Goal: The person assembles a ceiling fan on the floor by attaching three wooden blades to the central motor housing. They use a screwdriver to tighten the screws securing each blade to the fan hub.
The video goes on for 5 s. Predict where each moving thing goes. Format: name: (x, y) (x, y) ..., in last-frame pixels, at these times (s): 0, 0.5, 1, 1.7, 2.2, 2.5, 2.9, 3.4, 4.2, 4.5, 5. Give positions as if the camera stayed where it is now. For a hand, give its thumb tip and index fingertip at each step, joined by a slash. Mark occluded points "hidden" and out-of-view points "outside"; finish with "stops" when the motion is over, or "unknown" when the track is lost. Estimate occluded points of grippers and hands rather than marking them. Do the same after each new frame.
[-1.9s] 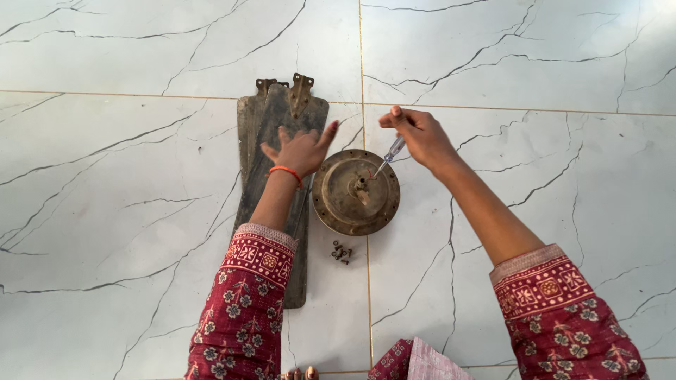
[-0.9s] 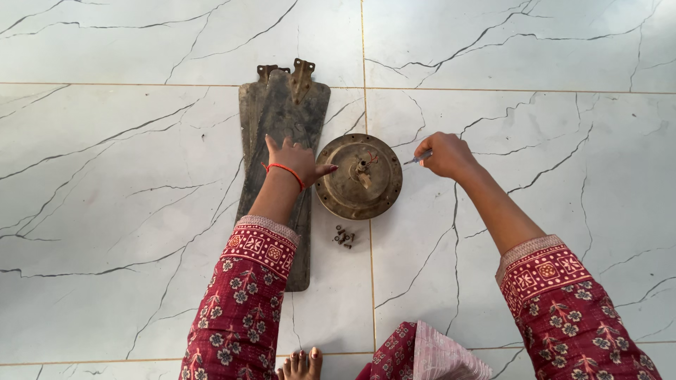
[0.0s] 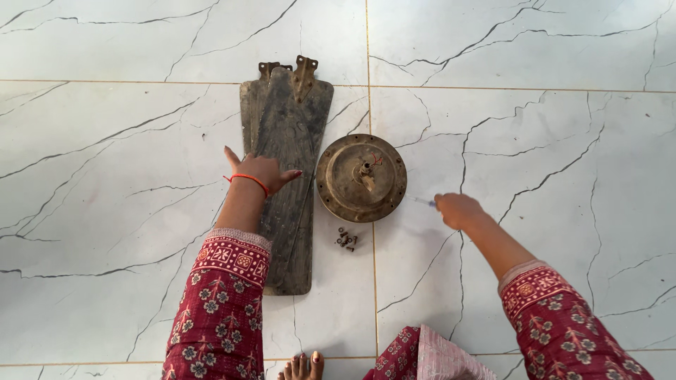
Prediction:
clear tester screwdriver with red cap: (433, 204) (416, 215) (420, 221) stops
dusty brown fan blade: (288, 185) (288, 185) (288, 185) (288, 185) (288, 185) (290, 181) (293, 182) (300, 178) (295, 176) (303, 163) (345, 130)
left hand: (301, 172)/(266, 196) (301, 169)/(269, 190) (301, 169)/(267, 192) (292, 181)/(265, 193) (275, 177)/(253, 163) (279, 170)/(251, 156) (279, 172)/(250, 163) (289, 175)/(278, 182) (274, 143)/(274, 147) (278, 127)/(280, 134) (311, 115)/(319, 114)
right hand: (447, 215)/(441, 207) (433, 223)/(427, 214) (427, 222)/(430, 208) (396, 158)/(396, 141) (369, 144)/(368, 140) (359, 152)/(365, 141) (358, 154)/(366, 142) (356, 153)/(364, 141) (355, 144)/(363, 131) (353, 146)/(362, 131) (341, 123)/(399, 90)

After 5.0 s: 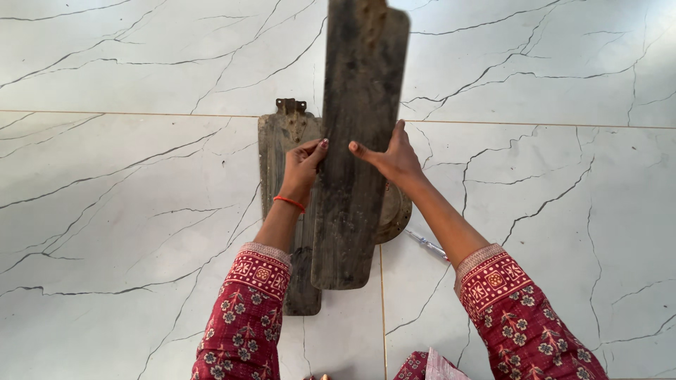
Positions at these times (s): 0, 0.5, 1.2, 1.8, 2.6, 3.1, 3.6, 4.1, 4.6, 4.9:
dusty brown fan blade: (356, 153) (396, 147) (415, 136) (441, 159) (454, 176) (435, 180) (451, 189) (469, 191) (487, 200) (494, 205)
round bronze fan motor housing: (393, 211) (393, 211) (393, 211) (393, 211) (393, 211) (393, 211) (393, 211) (393, 211) (393, 211) (367, 190)
left hand: (325, 142)/(332, 142) (371, 148)/(378, 144) (395, 177)/(388, 172) (312, 149)/(304, 141) (320, 143)/(322, 159) (336, 141)/(341, 153) (359, 153)/(359, 168) (381, 170)/(376, 187) (404, 203)/(394, 199) (380, 196)/(388, 176)
right hand: (352, 148)/(404, 122) (382, 115)/(438, 111) (376, 140)/(456, 86) (407, 195)/(434, 114) (439, 221)/(440, 138) (425, 222)/(428, 137) (394, 226)/(389, 139) (416, 229)/(400, 149) (429, 241)/(413, 172) (433, 243)/(417, 177)

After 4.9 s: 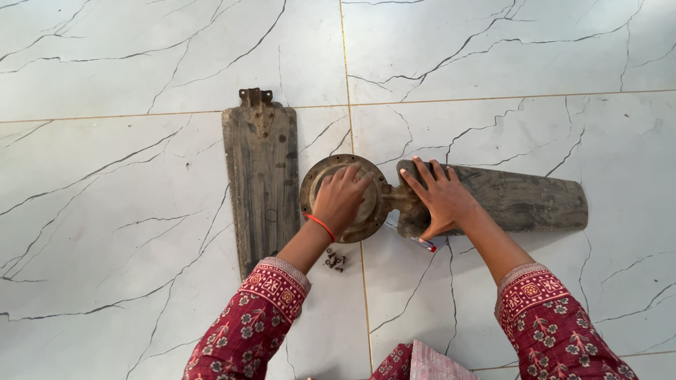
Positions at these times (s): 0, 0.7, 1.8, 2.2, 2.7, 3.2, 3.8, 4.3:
dusty brown fan blade: (486, 199) (484, 203) (487, 204) (488, 204) (488, 205) (489, 206) (503, 213) (498, 212)
left hand: (362, 197)/(369, 175) (357, 203)/(365, 187) (352, 215)/(364, 188) (348, 263)/(381, 235) (347, 248)/(375, 230) (368, 234)/(385, 207) (370, 223)/(385, 203) (370, 224)/(386, 205)
right hand: (423, 241)/(402, 171) (417, 243)/(399, 176) (418, 243)/(400, 176) (419, 243)/(400, 176) (418, 242)/(400, 175) (419, 241)/(402, 175) (428, 239)/(417, 172) (423, 240)/(410, 174)

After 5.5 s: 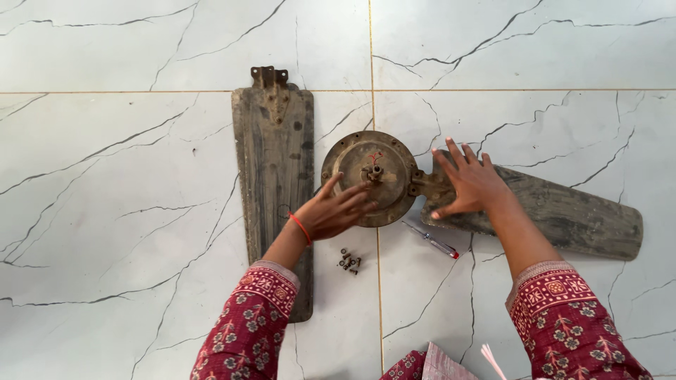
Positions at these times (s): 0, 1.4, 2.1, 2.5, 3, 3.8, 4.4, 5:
dusty brown fan blade: (277, 195) (280, 196) (102, 132) (148, 140) (196, 62) (405, 15) (351, 43) (339, 64)
left hand: (357, 221)/(374, 202) (253, 173)/(254, 176) (253, 100)/(249, 127) (297, 106)/(286, 123) (302, 86)/(295, 54) (338, 128)/(337, 128) (327, 131)/(313, 122) (316, 133)/(313, 133)
right hand: (434, 221)/(434, 150) (409, 172)/(421, 132) (401, 167)/(408, 115) (414, 129)/(455, 81) (433, 114)/(433, 114) (424, 94)/(425, 101) (381, 99)/(384, 98) (371, 106)/(371, 103)

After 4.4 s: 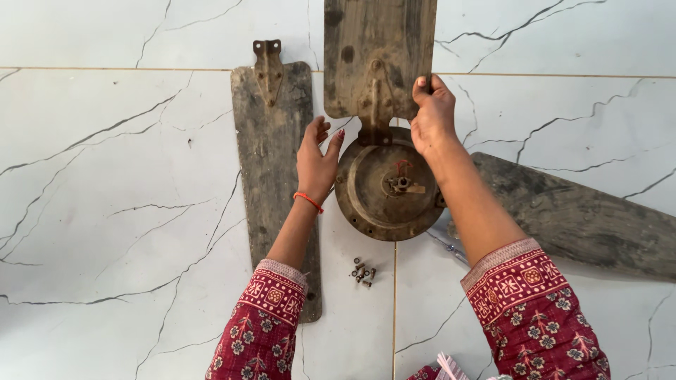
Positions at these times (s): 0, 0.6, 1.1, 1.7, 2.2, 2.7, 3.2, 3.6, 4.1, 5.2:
dusty brown fan blade: (380, 21) (357, 38) (343, 38) (344, 46) (345, 38) (345, 35) (333, 36) (332, 40) (333, 38) (318, 39)
dusty brown fan blade: (276, 188) (276, 188) (276, 188) (276, 188) (276, 188) (276, 188) (276, 188) (276, 188) (276, 188) (282, 202)
left hand: (340, 133)/(322, 116) (326, 126)/(323, 121) (328, 135)/(321, 131) (352, 151)/(319, 124) (317, 129)/(302, 125) (327, 122)/(318, 120) (326, 127)/(314, 127) (326, 132)/(312, 134) (325, 130)/(316, 129) (281, 170)/(236, 185)
right hand: (413, 86)/(417, 86) (397, 87)/(397, 83) (389, 88)/(389, 89) (382, 91)/(381, 87) (387, 108)/(396, 87) (387, 108)/(396, 91) (382, 105)/(391, 89) (382, 105)/(391, 88) (382, 105)/(391, 86) (418, 101)/(439, 85)

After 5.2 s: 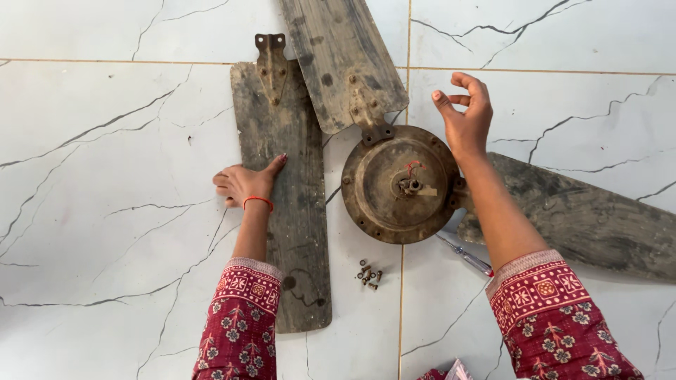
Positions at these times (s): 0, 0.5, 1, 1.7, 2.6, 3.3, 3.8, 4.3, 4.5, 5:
dusty brown fan blade: (283, 192) (283, 211) (246, 258) (236, 350) (270, 320) (279, 316) (283, 323) (285, 330) (292, 336) (294, 337)
left hand: (284, 160)/(237, 175) (238, 146)/(239, 163) (195, 159)/(200, 184) (273, 201)/(267, 214) (268, 234)/(265, 236) (290, 236)/(264, 252) (302, 248)/(268, 264) (304, 250)/(271, 273) (308, 254)/(276, 276) (311, 258)/(276, 277)
right hand: (431, 92)/(453, 76) (434, 99)/(455, 82) (419, 122)/(437, 96) (409, 183)/(426, 152) (377, 237)/(386, 203) (375, 234)/(384, 204) (377, 233)/(389, 203) (377, 234)/(397, 202) (378, 232)/(403, 200) (381, 231)/(404, 200)

